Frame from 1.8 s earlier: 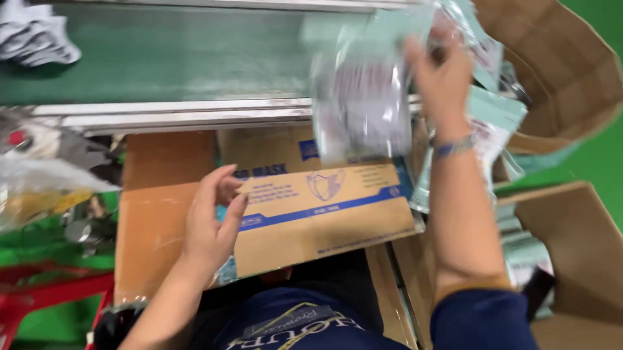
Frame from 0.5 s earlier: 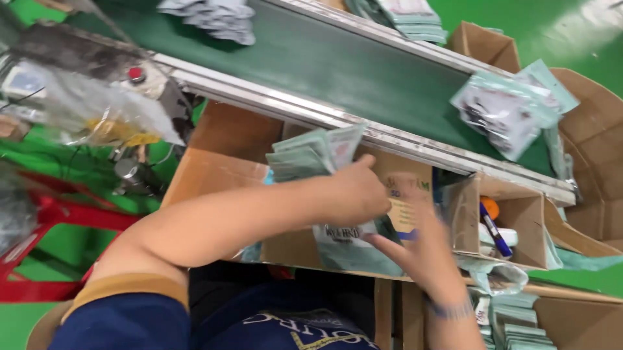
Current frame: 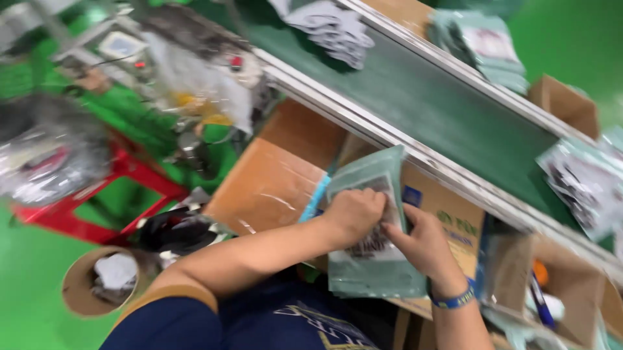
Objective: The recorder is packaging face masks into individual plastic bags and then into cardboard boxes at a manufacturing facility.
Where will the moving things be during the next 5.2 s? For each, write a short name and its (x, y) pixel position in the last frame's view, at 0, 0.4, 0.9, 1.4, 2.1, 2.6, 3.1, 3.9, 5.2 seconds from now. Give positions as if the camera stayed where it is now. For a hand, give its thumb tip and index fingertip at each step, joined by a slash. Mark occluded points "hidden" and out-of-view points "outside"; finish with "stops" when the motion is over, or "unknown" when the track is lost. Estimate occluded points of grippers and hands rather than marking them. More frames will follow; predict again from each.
stack of empty mint-green pouches: (372, 228) (383, 235) (408, 218) stops
bunch of gray face masks: (331, 31) (331, 31) (331, 31) (339, 45) (363, 178) (300, 199) (296, 206) (356, 235) (431, 219)
left hand: (371, 205)/(372, 196) (209, 60)/(206, 53) (319, 98)/(328, 56) (335, 79)/(349, 68) (343, 187)/(340, 129) (289, 213)/(299, 168) (293, 220)/(293, 179) (314, 242)/(325, 215) (389, 220)/(388, 212)
right hand: (385, 228)/(387, 209) (410, 249)/(411, 227) (437, 251)/(454, 242) (403, 215)/(405, 207) (357, 196)/(365, 178) (303, 222)/(319, 183) (304, 227)/(311, 192) (340, 250)/(341, 235) (397, 231)/(408, 207)

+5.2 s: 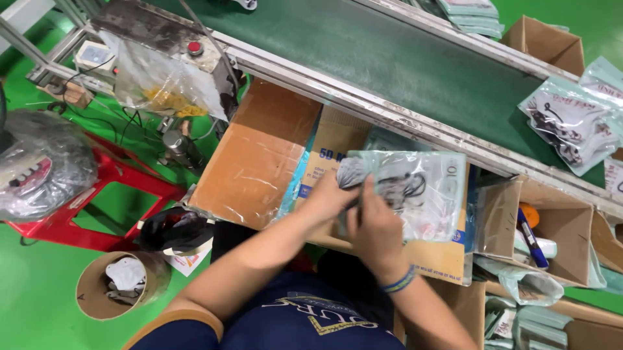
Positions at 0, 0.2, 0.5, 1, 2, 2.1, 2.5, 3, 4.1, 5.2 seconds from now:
bunch of gray face masks: (380, 187) (376, 201) hidden hidden hidden hidden hidden hidden hidden hidden
mint-green mask pouch: (409, 194) (378, 201) (372, 268) (372, 264) (375, 265) (375, 260) (385, 236) (532, 114) stops
bunch of gray face masks: hidden hidden hidden hidden (281, 14) (281, 14) (281, 14) (290, 17) (265, 186) (250, 195)
left hand: (359, 194)/(358, 186) (352, 214)/(362, 213) (364, 272)/(372, 260) (363, 246)/(367, 234) (357, 245)/(356, 237) (350, 241)/(347, 234) (354, 214)/(353, 197) (296, 41)/(323, 21) (288, 202)/(291, 167) (273, 212)/(271, 175)
right hand: (363, 204)/(369, 178) (349, 232)/(351, 208) (371, 249)/(371, 225) (385, 241)/(382, 236) (392, 249)/(392, 244) (399, 248)/(397, 242) (435, 214)/(436, 218) (512, 182)/(532, 174) (309, 196)/(312, 173) (283, 214)/(292, 176)

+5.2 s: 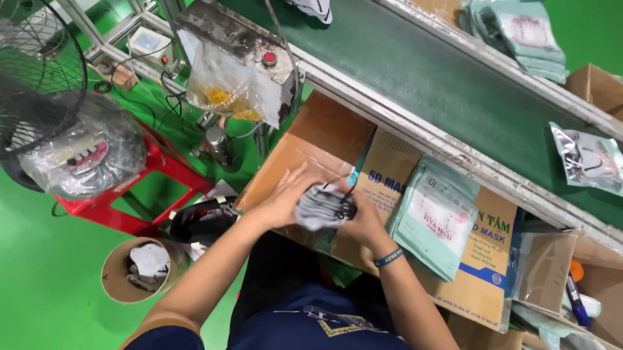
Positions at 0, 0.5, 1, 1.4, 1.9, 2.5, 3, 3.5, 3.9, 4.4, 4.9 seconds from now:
bunch of gray face masks: (324, 206) (347, 192) (374, 210) (440, 289) (459, 285) (470, 224) (498, 275) hidden hidden hidden hidden
mint-green mask pouch: hidden hidden hidden (439, 210) (467, 215) (465, 227) (431, 274) (421, 284) (422, 287) (469, 247) (603, 150)
bunch of gray face masks: hidden hidden hidden hidden hidden hidden hidden hidden hidden (380, 35) (367, 32)
left hand: (315, 220)/(320, 184) (326, 209)/(330, 175) (329, 215)/(341, 203) (386, 275)/(393, 270) (395, 264)/(414, 253) (411, 222)/(415, 211) (405, 278)/(414, 280) (415, 270)/(416, 241) (401, 268)/(398, 263) (418, 213)/(414, 191) (351, 60)/(387, 30)
right hand: (327, 225)/(340, 188) (337, 216)/(338, 197) (422, 246)/(418, 234) (431, 246)/(433, 239) (457, 227)/(448, 216) (410, 237)/(433, 209) (388, 324)/(380, 294) (423, 278)/(420, 270) (434, 278)/(431, 272) (523, 239)/(526, 241) (544, 242)/(554, 239)

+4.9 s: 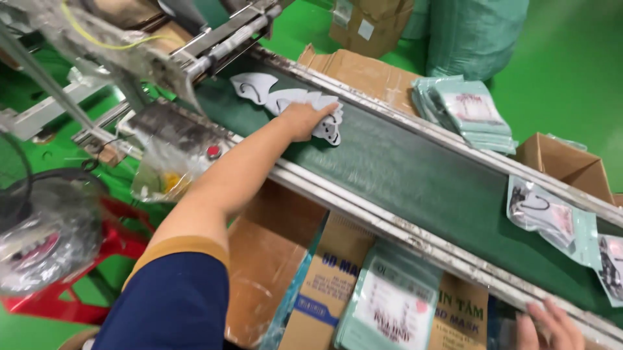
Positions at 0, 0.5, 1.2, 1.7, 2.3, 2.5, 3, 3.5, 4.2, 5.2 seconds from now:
bunch of gray face masks: (310, 113) (345, 132) (276, 284) (266, 295) (289, 319) (288, 343) outside outside hidden hidden
mint-green mask pouch: hidden hidden hidden hidden hidden hidden (397, 296) outside outside outside
left hand: (306, 133)/(336, 107) (343, 141)/(344, 115) (286, 296)/(297, 262) (271, 305)/(274, 265) (274, 340)/(286, 276) (276, 318)/(286, 293) outside (335, 339)/(347, 329) outside outside
right hand: (521, 317)/(530, 314) (400, 301)/(418, 276) (304, 300)/(321, 256) (286, 309)/(295, 275) (305, 317)/(308, 295) (339, 344)/(340, 320) (395, 344)/(396, 327) (398, 344)/(387, 327) outside outside

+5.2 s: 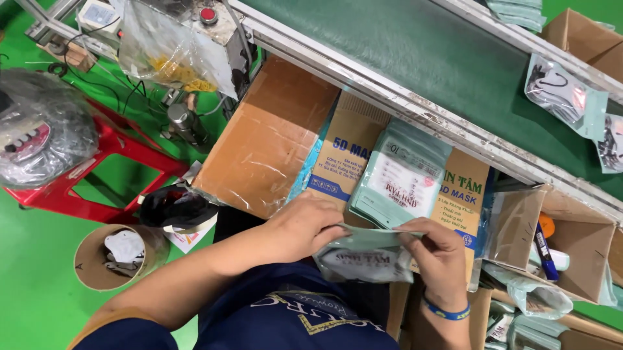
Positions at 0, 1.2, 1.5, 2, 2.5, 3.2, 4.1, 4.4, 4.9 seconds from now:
mint-green mask pouch: (365, 256) (361, 267) (358, 272) (434, 170) (454, 182) (527, 80) stops
bunch of gray face masks: hidden hidden outside outside outside (373, 50) (263, 169) (271, 179) (302, 191)
left hand: (345, 235)/(335, 230) (342, 263)/(343, 245) (343, 261)/(332, 252) (328, 192)/(335, 173) (327, 38)/outside (358, 65)/(342, 16) (272, 192)/(271, 148) (279, 194)/(276, 160) (300, 216)/(301, 164)
right hand: (405, 236)/(400, 233) (382, 256)/(379, 248) (390, 275)/(389, 253) (483, 196)/(490, 182) (439, 184)/(480, 156) (343, 140)/(395, 87) (285, 197)/(293, 164) (295, 202)/(293, 168) (312, 210)/(314, 191)

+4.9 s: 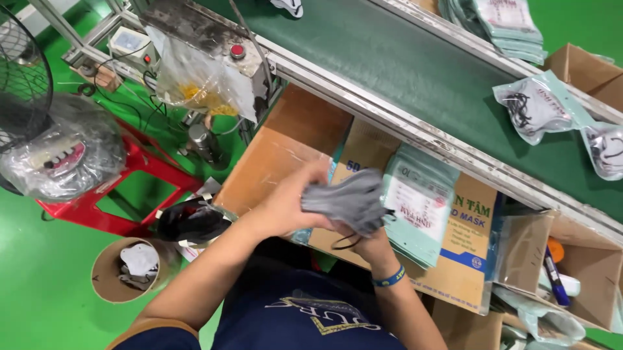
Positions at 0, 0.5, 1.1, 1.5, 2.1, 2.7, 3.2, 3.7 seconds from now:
bunch of gray face masks: (349, 201) (350, 194) (422, 277) (414, 216) hidden hidden hidden hidden
mint-green mask pouch: hidden (410, 209) (420, 217) (430, 220) (380, 289) (371, 259) (385, 263) (383, 263)
left hand: (329, 228)/(330, 179) (326, 213)/(338, 191) (379, 276)/(385, 268) (382, 220)/(390, 210) (381, 296)/(389, 293) (365, 248)/(371, 238) (364, 251)/(366, 242) (372, 250)/(376, 243)
right hand: (337, 224)/(338, 206) (412, 251)/(412, 237) (435, 227)/(428, 215) (424, 225)/(425, 205) (392, 278)/(404, 239) (394, 252)/(393, 250) (422, 262)/(422, 260) (407, 266)/(406, 256)

